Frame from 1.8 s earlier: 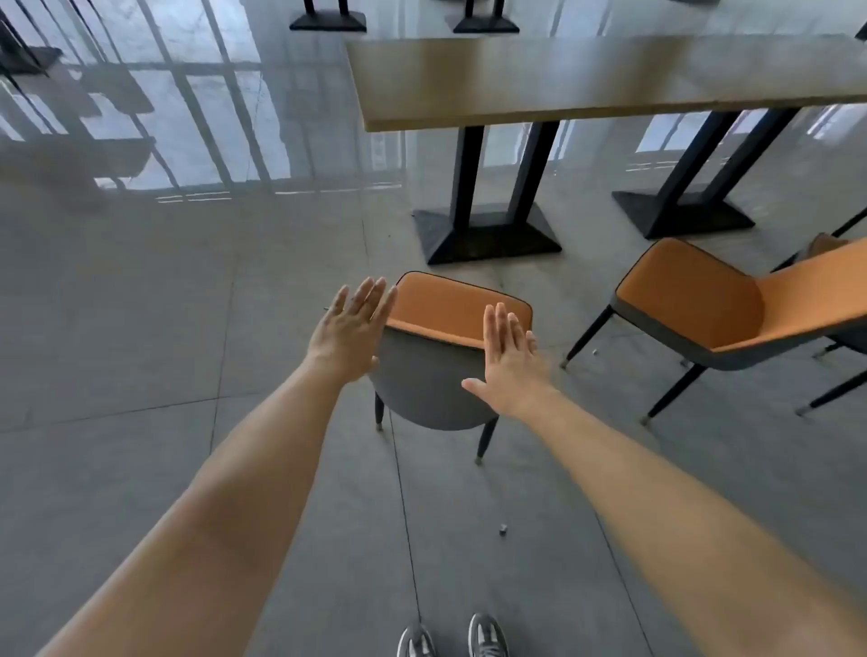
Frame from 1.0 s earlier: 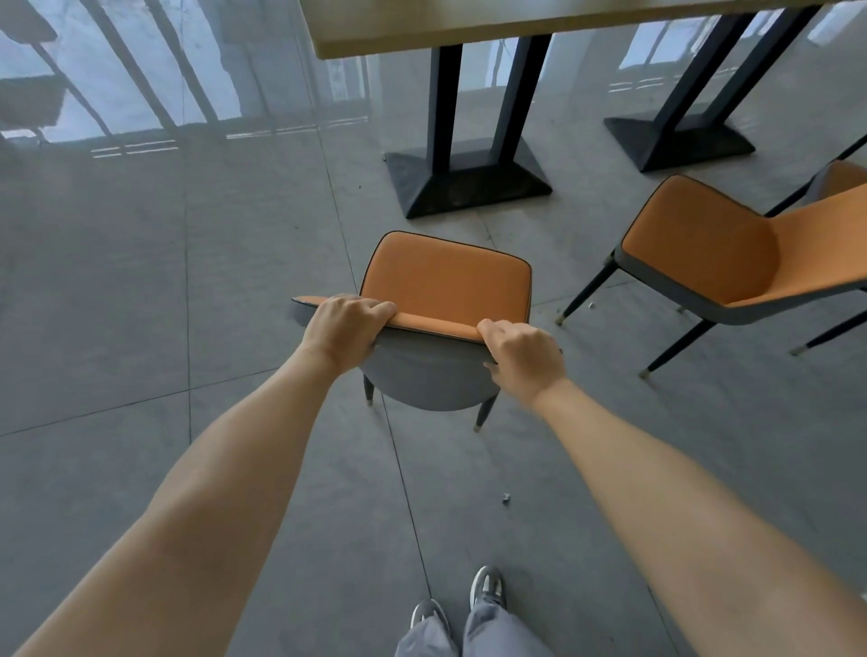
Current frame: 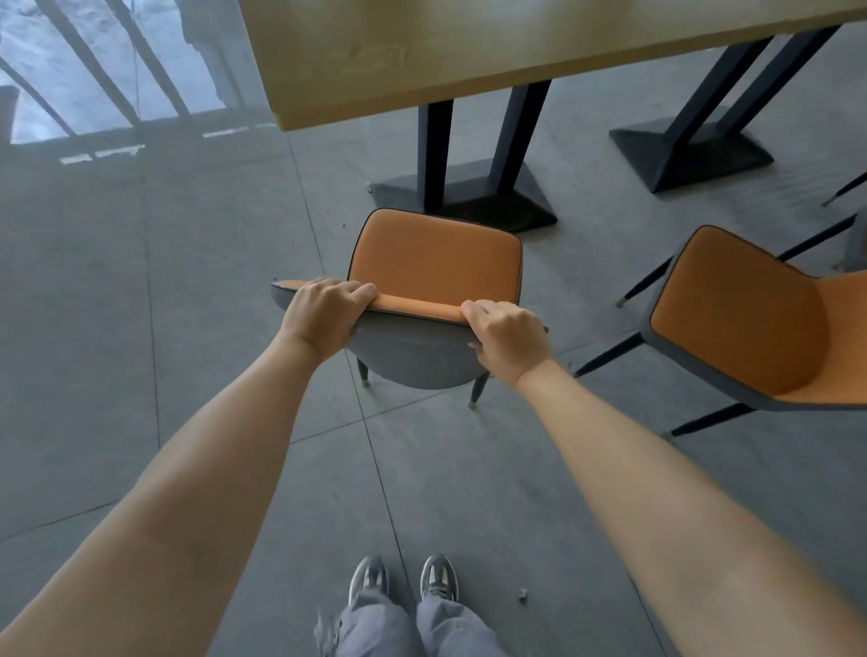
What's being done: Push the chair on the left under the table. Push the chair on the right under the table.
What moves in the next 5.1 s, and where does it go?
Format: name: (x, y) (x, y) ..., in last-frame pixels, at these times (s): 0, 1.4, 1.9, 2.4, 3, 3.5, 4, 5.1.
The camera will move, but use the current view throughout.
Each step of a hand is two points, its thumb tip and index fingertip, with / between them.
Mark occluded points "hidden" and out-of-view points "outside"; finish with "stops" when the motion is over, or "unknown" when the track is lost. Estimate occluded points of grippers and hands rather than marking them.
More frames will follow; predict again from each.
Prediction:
orange and gray chair: (427, 306) (514, 292) stops
orange and gray chair: (779, 332) (779, 332) (779, 332) (779, 332) (779, 332) (779, 332) (799, 316) (730, 242)
left hand: (335, 329)/(355, 311) (716, 282)/(730, 205) outside outside outside outside outside outside
right hand: (485, 360)/(476, 333) (789, 335)/outside outside outside outside outside outside outside

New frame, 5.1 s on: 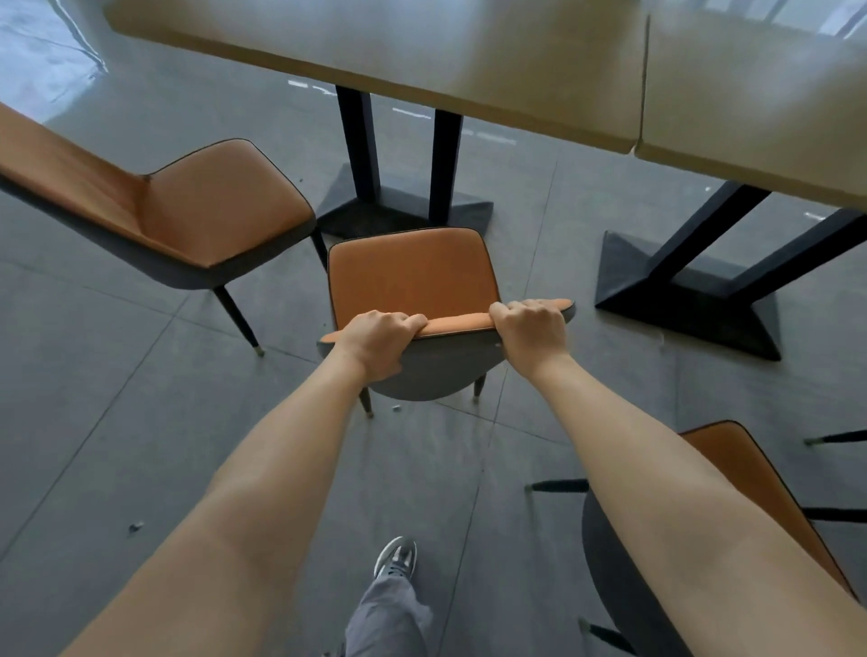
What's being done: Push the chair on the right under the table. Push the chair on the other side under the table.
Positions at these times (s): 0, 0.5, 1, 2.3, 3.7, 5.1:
orange and gray chair: (427, 318) (429, 294) (427, 268) stops
orange and gray chair: (704, 528) (704, 528) (704, 528) (709, 571) (673, 377) outside
left hand: (400, 348)/(420, 324) (402, 298)/(423, 275) (485, 303)/(491, 246) (734, 617)/(770, 616) (698, 340)/(705, 342) outside
right hand: (515, 370)/(507, 354) (503, 271)/(496, 264) (541, 307)/(589, 251) outside (813, 474)/(812, 461) outside

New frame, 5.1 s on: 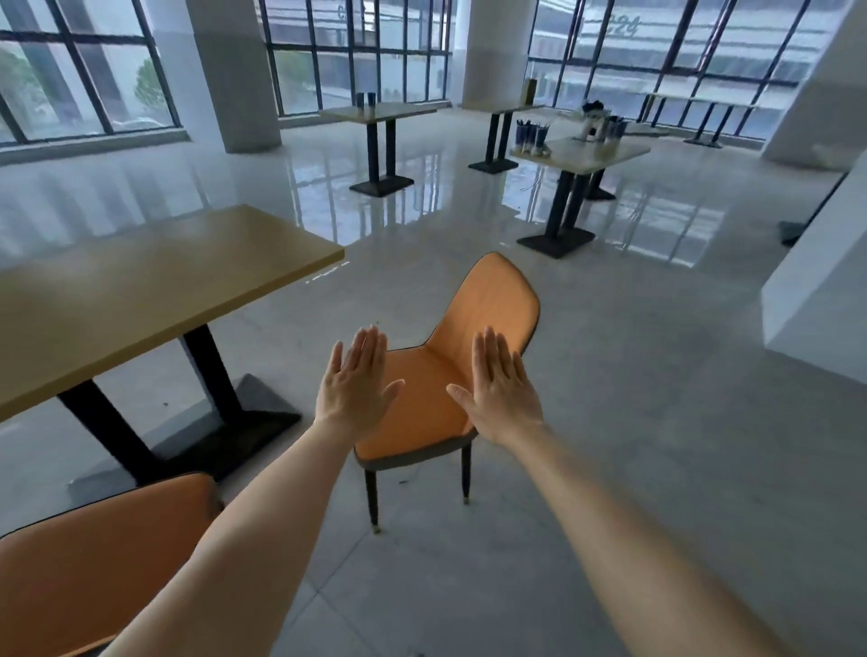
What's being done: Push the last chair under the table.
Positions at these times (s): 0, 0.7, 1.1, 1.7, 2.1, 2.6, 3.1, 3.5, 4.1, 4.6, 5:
orange and gray chair: (447, 373) (447, 373) (447, 373) (447, 373) (447, 373) (449, 373) (445, 373) (409, 364) (367, 355) (374, 351) (374, 351)
left hand: (402, 372)/(378, 324) (535, 236)/(519, 209) (541, 217)/(523, 196) (481, 216)/(459, 203) (495, 252)/(473, 248) (527, 277)/(500, 288) (518, 299)/(508, 301) (475, 295)/(466, 297) (421, 290)/(414, 290) (436, 270)/(413, 270) (474, 251)/(458, 244)
right hand: (447, 380)/(479, 327) (572, 239)/(590, 209) (573, 211)/(578, 183) (501, 205)/(489, 184) (500, 242)/(475, 226) (521, 274)/(482, 266) (501, 271)/(494, 273) (464, 266)/(458, 270) (414, 265)/(408, 267) (436, 258)/(413, 247) (470, 236)/(442, 219)

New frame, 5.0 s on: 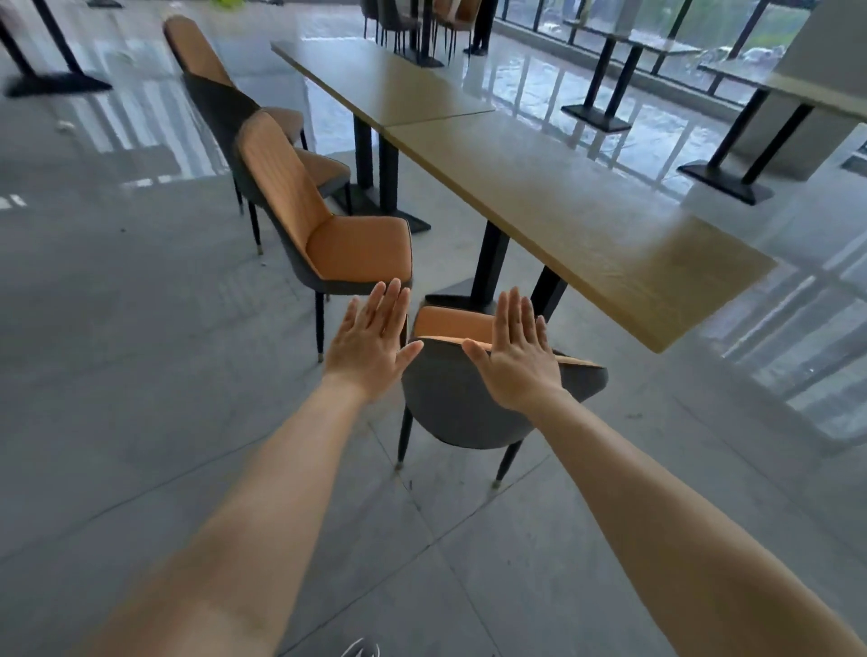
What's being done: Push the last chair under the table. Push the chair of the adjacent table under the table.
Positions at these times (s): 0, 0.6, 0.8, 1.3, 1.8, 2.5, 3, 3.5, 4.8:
orange and gray chair: (206, 65) (206, 65) (206, 65) (206, 65) (206, 65) (206, 65) (206, 65) (206, 65) (213, 98)
left hand: (417, 333)/(400, 279) (129, 258)/(91, 198) (52, 221)/(10, 166) (7, 107)/outside outside outside outside outside (165, 24)/(170, 30)
right hand: (463, 335)/(502, 288) (174, 249)/(215, 182) (101, 208)/(141, 149) (43, 100)/(65, 59) (20, 54)/(40, 27) outside outside outside (155, 28)/(160, 31)

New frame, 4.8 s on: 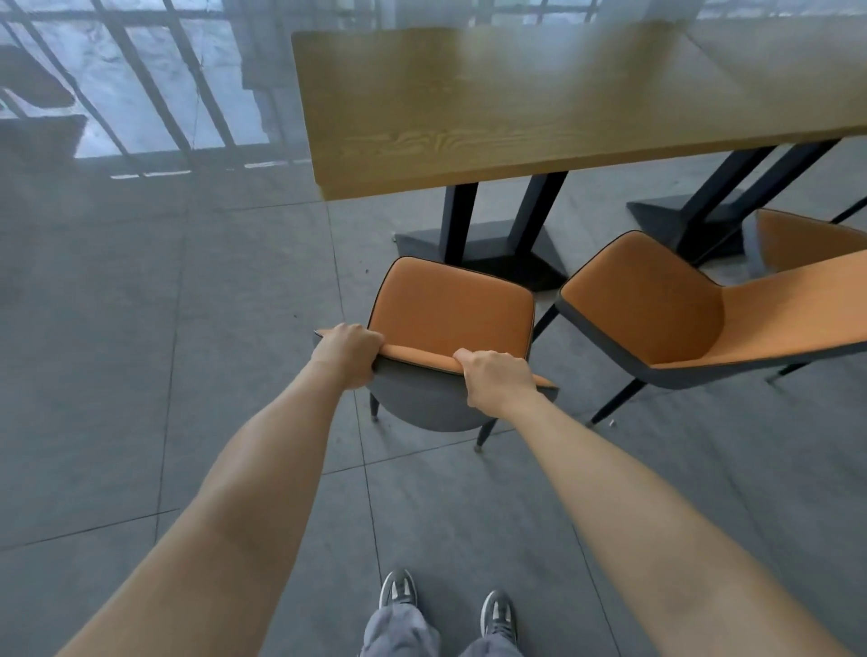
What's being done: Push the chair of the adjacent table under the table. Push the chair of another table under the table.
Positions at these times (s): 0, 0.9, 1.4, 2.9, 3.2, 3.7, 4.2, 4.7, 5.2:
orange and gray chair: (440, 359) (447, 379) (468, 372) stops
orange and gray chair: (691, 318) (691, 318) (691, 318) (691, 318) (691, 318) (691, 318) (691, 313) (673, 315) (654, 325)
left hand: (362, 356)/(370, 353) (442, 444)/(434, 425) (537, 356)/(508, 304) outside outside outside outside outside/(866, 286) (849, 333)/(836, 301)
right hand: (479, 371)/(463, 366) (546, 430)/(531, 397) (581, 371)/(601, 312) outside outside outside outside outside outside

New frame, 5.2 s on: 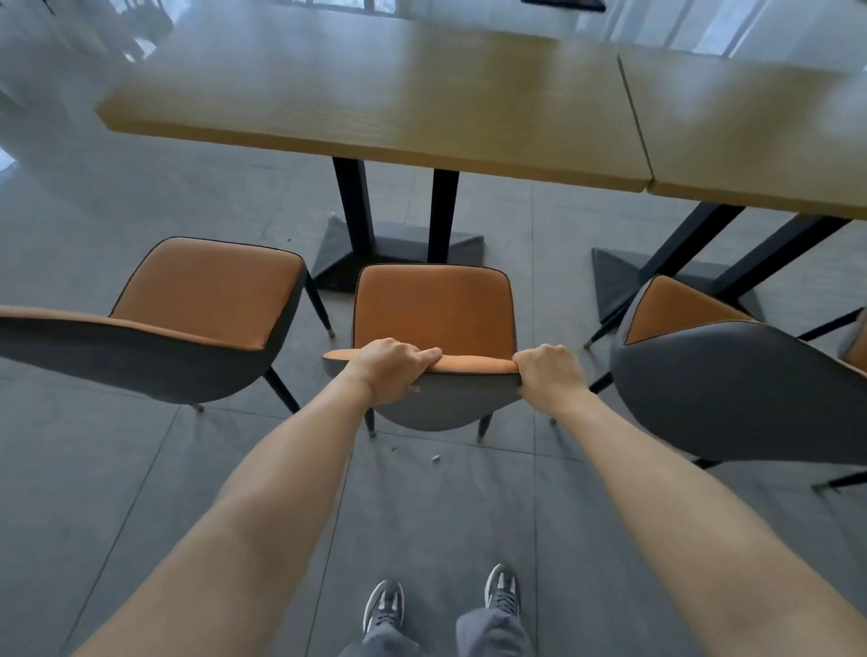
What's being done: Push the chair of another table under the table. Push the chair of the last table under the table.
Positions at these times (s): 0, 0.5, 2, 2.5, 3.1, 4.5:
orange and gray chair: (436, 352) (428, 359) (395, 349) (395, 349) (395, 349) hidden
orange and gray chair: (718, 379) (718, 379) (718, 379) (749, 384) (866, 454) outside
left hand: (422, 379)/(439, 343) (385, 390)/(400, 355) (805, 396)/(853, 330) (809, 378)/(805, 371) outside outside
right hand: (526, 371)/(522, 371) (493, 393)/(490, 386) outside outside outside outside

